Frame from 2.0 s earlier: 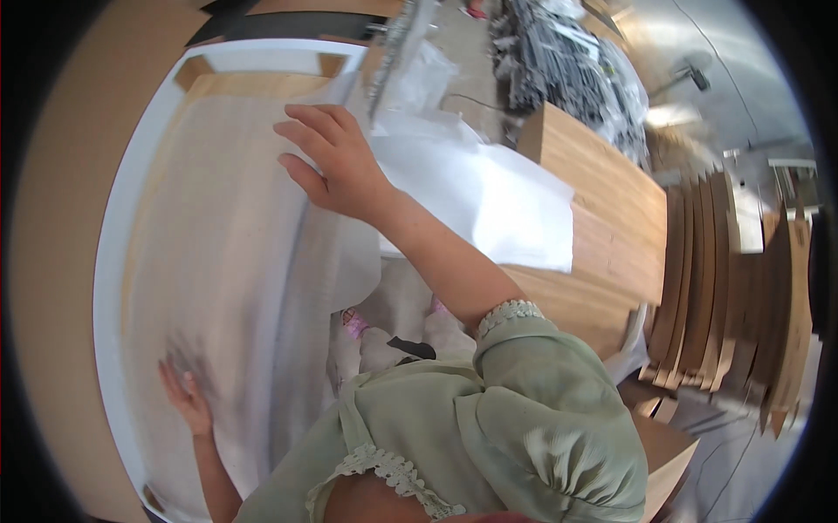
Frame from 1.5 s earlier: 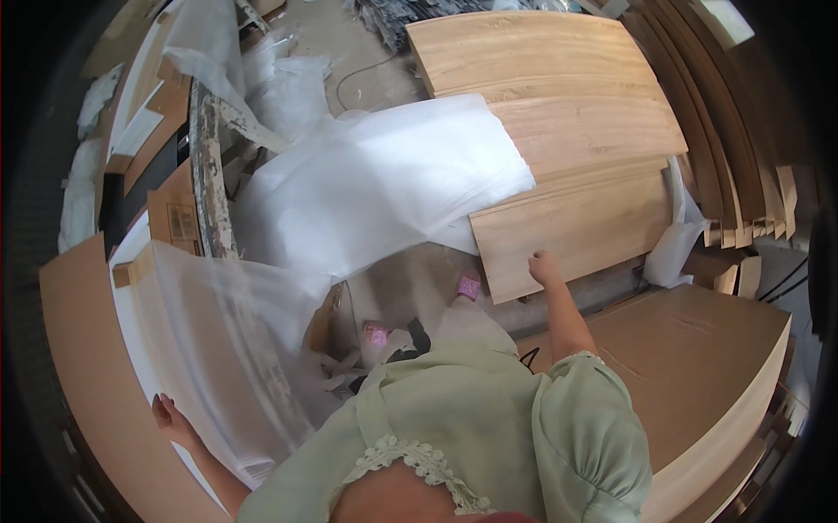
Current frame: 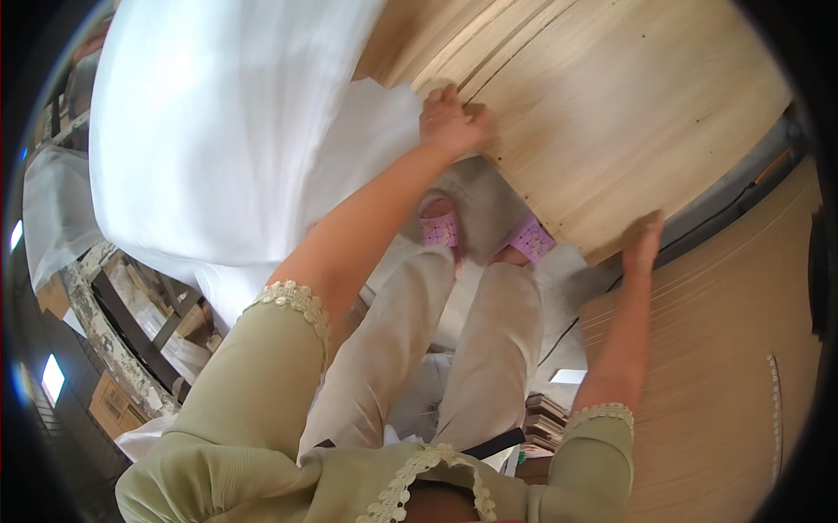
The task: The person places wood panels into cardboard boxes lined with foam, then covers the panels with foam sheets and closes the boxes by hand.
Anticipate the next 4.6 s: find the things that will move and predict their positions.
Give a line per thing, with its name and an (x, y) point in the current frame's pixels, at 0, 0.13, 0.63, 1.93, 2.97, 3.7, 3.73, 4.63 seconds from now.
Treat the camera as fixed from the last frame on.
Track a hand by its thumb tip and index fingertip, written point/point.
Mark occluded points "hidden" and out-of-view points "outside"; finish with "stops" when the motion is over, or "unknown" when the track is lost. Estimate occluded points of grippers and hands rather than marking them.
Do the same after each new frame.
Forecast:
wide wood panel: (622, 111) (647, 122) (706, 165) outside (278, 505) (277, 472) (277, 470) (279, 430)
left hand: (492, 121)/(462, 91) (488, 117)/(449, 95) outside/(320, 38) outside (314, 511)/(330, 508) (295, 496)/(309, 493) (291, 496)/(304, 492) (296, 505)/(297, 502)
right hand: (657, 221)/(647, 226) (659, 231)/(639, 234) (596, 404)/(561, 367) unknown

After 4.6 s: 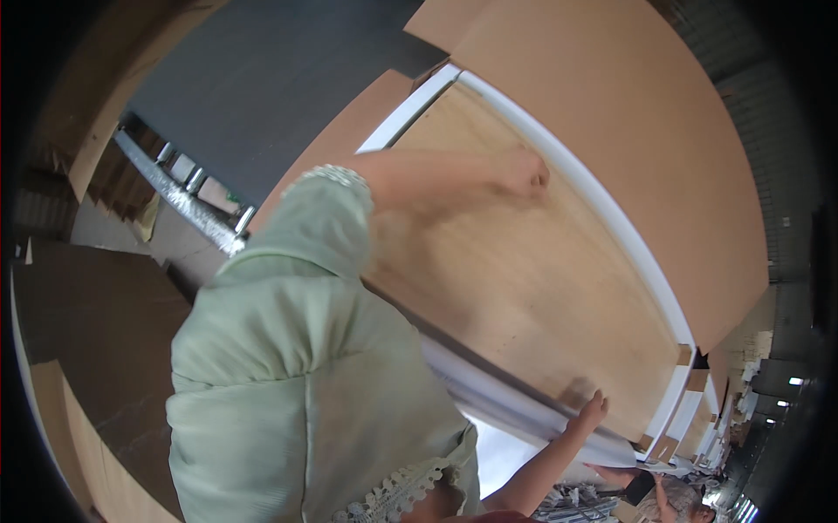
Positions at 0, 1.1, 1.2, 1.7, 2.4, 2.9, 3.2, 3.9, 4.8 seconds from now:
wide wood panel: (524, 275) (502, 232) (509, 237) (520, 246) (606, 347) (308, 342) stops
left hand: (535, 184)/(533, 177) (458, 101)/(460, 87) (460, 102)/(462, 90) (459, 106)/(464, 94) (482, 137)/(487, 122) (465, 327)/(484, 304) (273, 300)/(270, 286) (222, 347)/(221, 340) (88, 162)/(91, 163)
right hand: (599, 391)/(605, 393) (366, 271)/(355, 224) (367, 277)/(356, 232) (369, 288)/(360, 240) (492, 362)/(511, 313) (505, 361)/(530, 312) (528, 364)/(540, 331) (253, 255)/(252, 226) (177, 109)/(184, 92)

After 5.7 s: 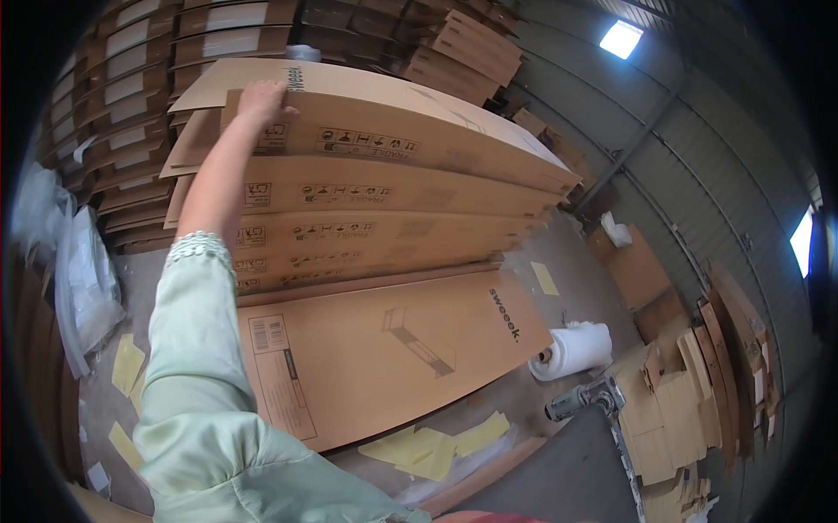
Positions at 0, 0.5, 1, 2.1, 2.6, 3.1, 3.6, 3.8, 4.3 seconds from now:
printed cardboard box with foam lining: (386, 118) (397, 173) (421, 394) outside outside outside outside outside outside
left hand: (293, 111)/(281, 92) (368, 176)/(345, 153) unknown
right hand: outside/(517, 519) (438, 441)/(439, 434) (363, 301)/(340, 288) outside outside unknown

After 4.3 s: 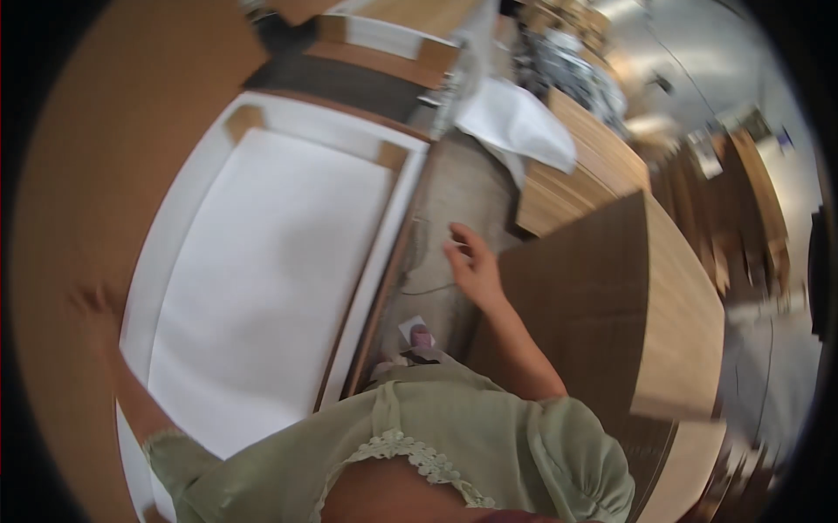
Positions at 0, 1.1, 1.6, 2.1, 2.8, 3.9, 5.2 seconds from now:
printed cardboard box with foam lining: (255, 281) (406, 63) stops
left hand: (97, 290)/(77, 279) (382, 213)/(374, 201) (497, 207)/(495, 196) (503, 156)/(498, 160) (543, 104)/(536, 105) (540, 40)/(534, 38) (538, 81)/(532, 84)
right hand: (450, 244)/(455, 226) (579, 237)/(583, 228) (536, 202)/(535, 199) (536, 220)/(535, 223) (562, 138)/(558, 138) (555, 53)/(553, 55) (557, 78)/(556, 82)

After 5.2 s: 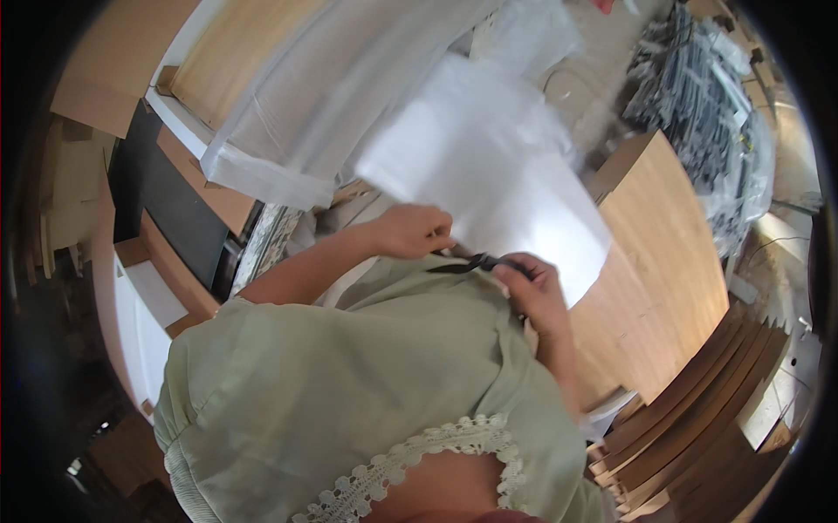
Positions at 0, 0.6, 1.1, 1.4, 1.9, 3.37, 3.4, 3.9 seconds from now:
narrow wood panel with two holes: (609, 333) (609, 333) (609, 333) (609, 333) (609, 333) (609, 333) (609, 333) (589, 283)
white foam sheet: (491, 177) (491, 177) (491, 177) (491, 177) (491, 177) (486, 169) (482, 172) (458, 164)
left hand: (453, 240)/(441, 237) (457, 272)/(461, 268) (429, 251)/(448, 234) (411, 235)/(427, 217) (463, 289)/(471, 280) (529, 257)/(540, 253) (513, 242)/(526, 237) (530, 205)/(524, 202)
right hand: (495, 270)/(495, 268) (473, 278)/(469, 267) (430, 261)/(432, 250) (409, 259)/(412, 241) (464, 292)/(461, 274) (470, 236)/(466, 225) (463, 240)/(460, 229) (544, 277)/(563, 281)

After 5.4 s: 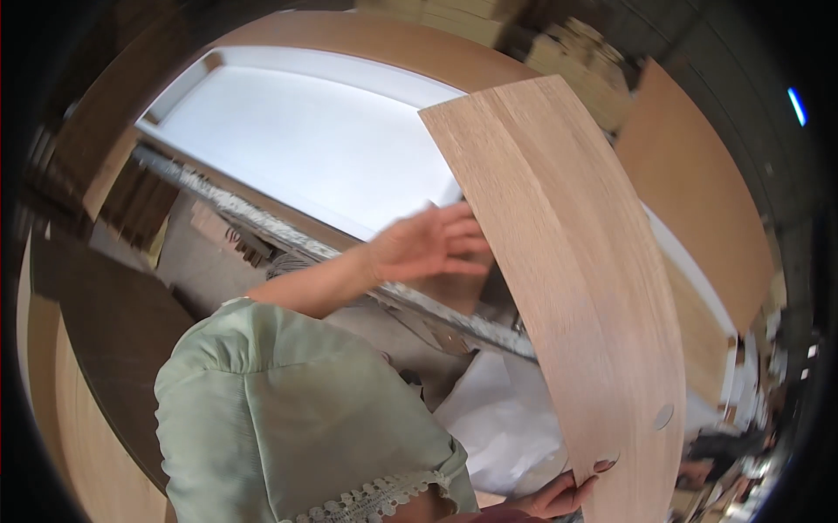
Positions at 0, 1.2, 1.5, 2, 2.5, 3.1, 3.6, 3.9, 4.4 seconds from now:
narrow wood panel with two holes: (589, 301) (349, 195) stops
left hand: (429, 197)/(488, 210) (249, 258)/(252, 262) (276, 395)/(278, 391) (256, 443)/(259, 436) (248, 400)/(256, 402) (375, 382)/(370, 376) (387, 381)/(395, 377) (380, 384)/(393, 371) (375, 394)/(397, 373)
right hand: (594, 481)/(605, 461) (430, 333)/(416, 335) (423, 451)/(423, 443) (402, 518)/(403, 509) outside (391, 407)/(400, 395) (398, 398)/(408, 382) (389, 400)/(402, 381) (406, 386)/(406, 371)

